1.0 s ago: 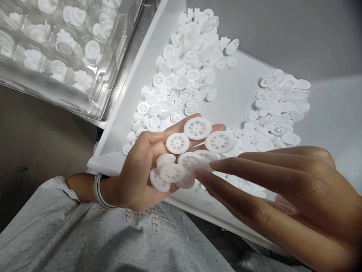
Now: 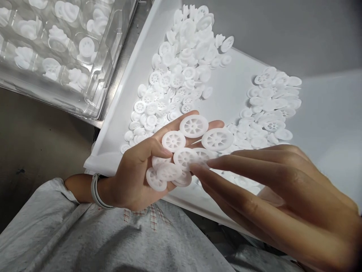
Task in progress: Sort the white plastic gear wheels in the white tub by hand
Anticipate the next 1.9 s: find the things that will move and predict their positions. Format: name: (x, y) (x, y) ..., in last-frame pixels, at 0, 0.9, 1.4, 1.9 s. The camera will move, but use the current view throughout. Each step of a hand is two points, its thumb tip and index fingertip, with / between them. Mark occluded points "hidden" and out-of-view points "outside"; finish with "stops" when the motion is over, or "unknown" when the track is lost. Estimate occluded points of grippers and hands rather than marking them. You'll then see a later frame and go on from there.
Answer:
left hand: (177, 150)/(202, 109) (172, 152)/(206, 109) (166, 148)/(200, 107) (165, 143)/(198, 108)

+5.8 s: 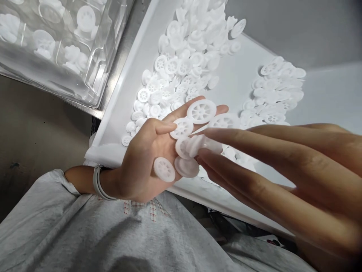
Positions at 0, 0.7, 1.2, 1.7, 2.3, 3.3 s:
handful of white plastic gear wheels: (189, 136) (191, 135) (191, 137) (191, 137) (193, 130) (200, 134)
white plastic gear wheel: hidden (197, 148) (298, 135) hidden hidden hidden
white plastic gear wheel: (187, 166) (182, 169) (181, 167) (182, 166) (191, 164) (191, 156)
white plastic gear wheel: (164, 169) (163, 168) (162, 167) (162, 167) (164, 164) (168, 163)
left hand: (181, 121)/(208, 97) (180, 116)/(223, 101) (180, 114)/(201, 94) (180, 114)/(205, 92) (183, 120)/(208, 93) (188, 128)/(213, 93)

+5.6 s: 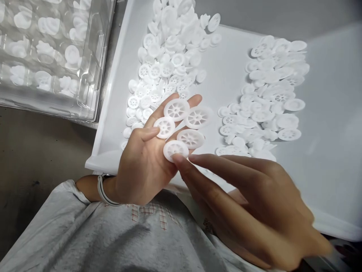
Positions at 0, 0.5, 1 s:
left hand: (167, 121)/(181, 90) (160, 119)/(179, 92) (171, 128)/(178, 87)

